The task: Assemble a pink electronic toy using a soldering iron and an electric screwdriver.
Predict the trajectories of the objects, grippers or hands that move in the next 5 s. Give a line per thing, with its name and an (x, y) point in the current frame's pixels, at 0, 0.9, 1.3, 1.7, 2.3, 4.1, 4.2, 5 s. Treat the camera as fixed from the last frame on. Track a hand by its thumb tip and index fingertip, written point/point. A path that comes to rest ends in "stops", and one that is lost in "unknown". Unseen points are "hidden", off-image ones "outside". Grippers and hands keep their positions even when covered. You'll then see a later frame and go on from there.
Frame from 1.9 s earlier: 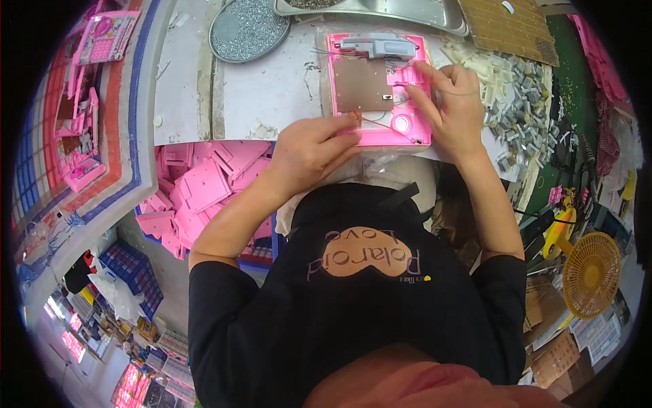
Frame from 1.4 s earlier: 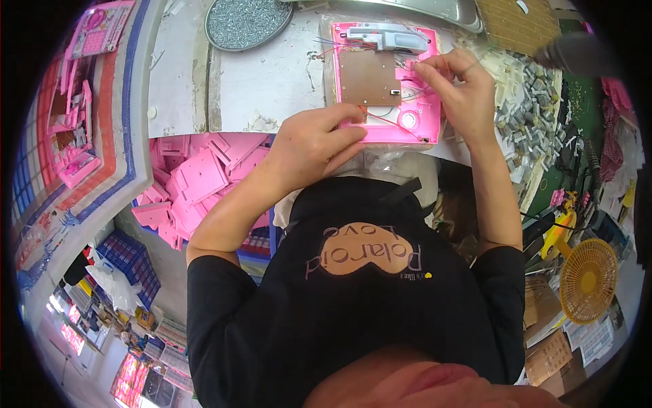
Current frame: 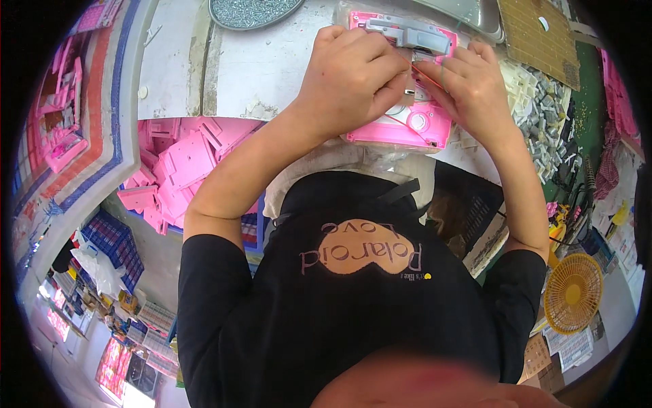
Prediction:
red and green wire pair: (426, 73) (417, 52) (409, 49) (408, 48) (415, 50) (428, 82) (431, 84) (422, 71)
left hand: (395, 77)/(401, 70) (394, 94)/(400, 90) (399, 104)/(397, 102) (398, 103)/(396, 102) (397, 102)/(398, 100) (399, 86)/(413, 66) (398, 86)/(411, 67) (386, 91)/(406, 80)
right hand: (427, 82)/(422, 68) (414, 65)/(426, 67) (418, 61)/(423, 65) (419, 65)/(424, 64) (422, 62)/(422, 59) (431, 91)/(425, 75) (431, 91)/(426, 75) (430, 84)/(428, 69)

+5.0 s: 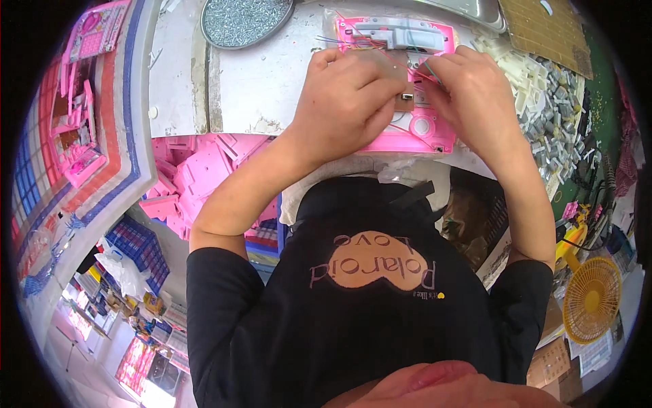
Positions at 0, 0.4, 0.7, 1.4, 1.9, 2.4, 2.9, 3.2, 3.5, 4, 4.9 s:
dark electric screwdriver: hidden hidden hidden hidden hidden hidden (526, 2) (499, 15) (495, 18) (497, 15) (542, 46)
red and green wire pair: (422, 71) (430, 72) (431, 66) (429, 72) (437, 85) (456, 101) stops
left hand: (385, 96)/(403, 83) (404, 94)/(418, 76) (405, 89)/(419, 71) (392, 99)/(401, 95) (386, 96)/(398, 90) (416, 105)/(419, 82) (417, 108)/(419, 76) (418, 110)/(422, 76) (418, 109)/(422, 75) (417, 108)/(418, 74) (411, 108)/(417, 78)
right hand: (432, 84)/(428, 69) (431, 81)/(436, 70) (436, 80)/(437, 67) (427, 74)/(420, 61) (444, 92)/(419, 71) (597, 83)/(591, 56) unknown

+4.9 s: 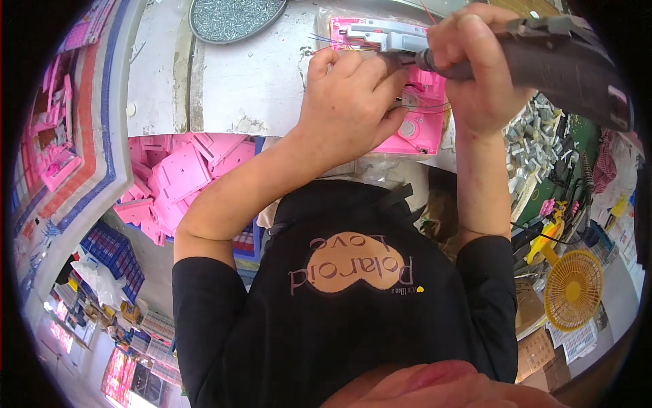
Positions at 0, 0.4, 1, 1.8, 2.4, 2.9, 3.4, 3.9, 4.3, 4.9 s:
dark electric screwdriver: (538, 61) (556, 73) (589, 77) (545, 2) hidden hidden hidden hidden hidden hidden
red and green wire pair: (433, 108) (433, 108) (433, 108) (351, 152) (331, 193) (308, 184) (310, 185) (335, 193) stops
left hand: (398, 110)/(406, 81) (397, 106)/(407, 77) (394, 102)/(404, 79) (328, 140)/(330, 131) (347, 154)/(348, 140) (337, 155)/(335, 144) (338, 156)/(339, 143) (330, 147)/(360, 118) (326, 152)/(358, 122) outside
right hand: (472, 24)/(470, 29) (509, 40)/(494, 23) unknown

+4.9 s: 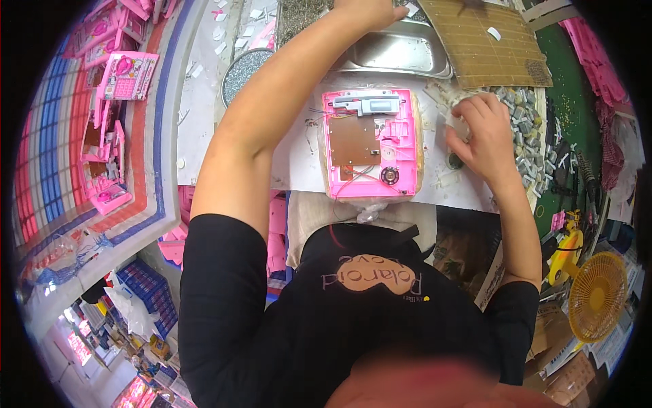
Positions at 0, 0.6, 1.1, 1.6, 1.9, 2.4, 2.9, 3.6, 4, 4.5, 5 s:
white plastic button with stem: hidden (472, 125) (473, 135) (426, 185) (416, 199) (456, 203) (458, 183) (401, 150) stops
small silver motor: hidden hidden hidden hidden hidden hidden hidden hidden hidden (519, 151) (475, 158)
left hand: outside (383, 23)/(380, 19) (414, 57)/(416, 51) (380, 176)/(380, 171) (387, 193)/(389, 184) (392, 146)/(396, 131) (400, 146)/(393, 141) (378, 133)/(373, 128) (380, 135)/(377, 125) (382, 164)/(393, 154) (458, 156)/(448, 156)
right hand: (453, 130)/(459, 114) (464, 136)/(472, 122) (469, 146)/(473, 124) (427, 198)/(429, 177) (423, 211)/(419, 195) (454, 220)/(450, 193) (454, 198)/(452, 173) (413, 157)/(406, 141) (405, 158)/(404, 143) (519, 155)/(521, 137) (469, 168)/(475, 148)

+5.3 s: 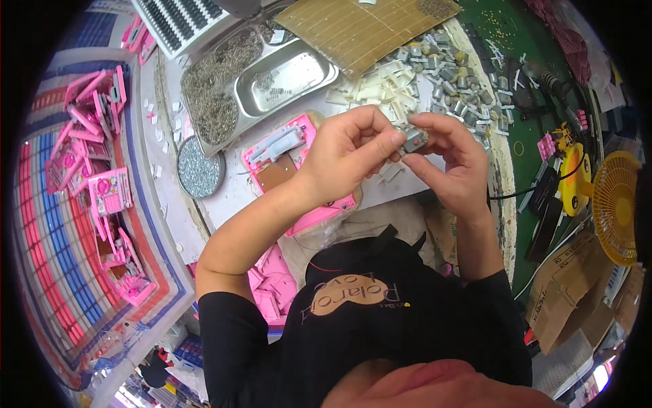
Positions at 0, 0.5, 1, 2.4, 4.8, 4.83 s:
small silver motor: (414, 139) (458, 134) (476, 139) (343, 185) (327, 143) (328, 144)
blue and orange wire pair: (244, 172) (244, 172) (244, 172) (244, 172) (279, 168) (282, 168)
left hand: (400, 136)/(396, 146) (428, 12)/(416, 12) (456, 6)/outside (334, 209)/(322, 191) (290, 184)/(285, 182) (294, 185)/(289, 184)
right hand: (406, 159)/(410, 119) (450, 148)/(460, 112) (464, 154)/(478, 118) (345, 201)/(325, 176) (334, 150)/(321, 135) (334, 149)/(321, 134)

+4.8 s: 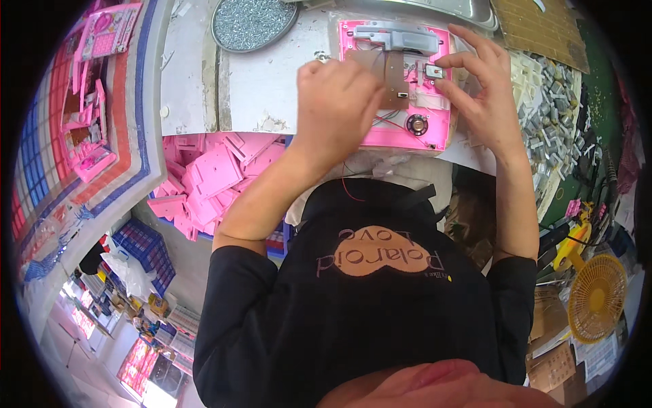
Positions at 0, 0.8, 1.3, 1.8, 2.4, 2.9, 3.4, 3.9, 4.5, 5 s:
black soldering iron: hidden hidden hidden hidden hidden hidden hidden hidden (513, 145) (488, 136)
blue and orange wire pair: (384, 63) (378, 75) (367, 78) (356, 80) (362, 68) (431, 62) hidden hidden hidden hidden
left hand: (375, 89)/(373, 85) (369, 92)/(370, 92) (367, 92)/(365, 92) (364, 85)/(356, 86) (352, 81)/(344, 80) (422, 73)/(429, 53) (420, 73)/(415, 65) (424, 82)/(422, 76) stops
right hand: (441, 83)/(441, 60) (395, 63)/(380, 50) (359, 50)/(358, 38) (384, 67)/(382, 57) (391, 56)/(390, 48) (439, 66)/(441, 56) (530, 137)/(537, 131) (613, 229)/(612, 214) (514, 173)/(520, 145) (484, 157)/(496, 139)

